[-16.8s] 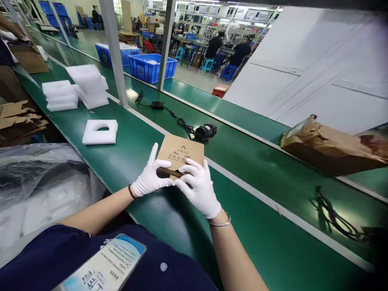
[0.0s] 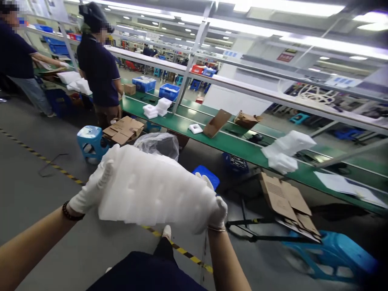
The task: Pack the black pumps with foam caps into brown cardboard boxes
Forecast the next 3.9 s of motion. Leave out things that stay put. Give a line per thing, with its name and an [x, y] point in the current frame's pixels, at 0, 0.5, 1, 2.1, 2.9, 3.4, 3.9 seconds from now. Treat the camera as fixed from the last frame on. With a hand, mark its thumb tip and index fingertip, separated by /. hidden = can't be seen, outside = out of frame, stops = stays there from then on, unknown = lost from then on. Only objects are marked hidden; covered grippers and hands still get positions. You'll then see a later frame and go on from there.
stack of white foam pieces: [156, 190] [210, 156] [197, 140] [185, 120] [187, 123] stops
left hand: [103, 164]/[105, 146] [195, 139]/[191, 134] [184, 119]/[182, 124] [175, 114]/[171, 112] [225, 132]/[230, 130] [235, 134]/[237, 133] [256, 139]/[247, 132]
right hand: [218, 195]/[204, 177] [262, 162]/[244, 156] [220, 140]/[219, 138] [197, 123]/[199, 123] [243, 135]/[245, 133] unknown

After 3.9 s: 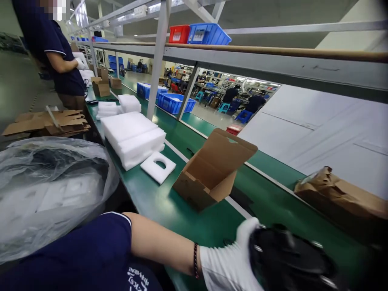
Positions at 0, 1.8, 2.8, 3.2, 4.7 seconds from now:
black pump: [291, 260] [191, 237] [184, 225] [182, 222] [182, 227]
white foam cap with hole: [158, 167] [158, 167] [158, 167] [158, 167] [169, 209]
white foam cap: hidden hidden [205, 252] [208, 245] [201, 238]
left hand: outside/[268, 229] [183, 252]/[190, 224] [194, 249]/[183, 228] [173, 224]/[176, 217] [179, 202]/[179, 194]

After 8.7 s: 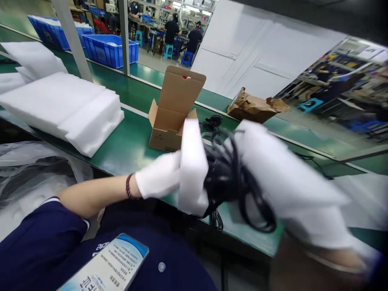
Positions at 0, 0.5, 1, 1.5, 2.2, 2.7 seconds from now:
black pump: hidden [184, 97] [170, 114] [169, 118] [169, 118] hidden
white foam cap with hole: hidden [173, 86] [160, 104] [159, 109] stops
white foam cap: hidden [205, 96] [183, 113] [180, 116] stops
black power adapter with cord: hidden [164, 159] [164, 159] [165, 159] [188, 166] [201, 104]

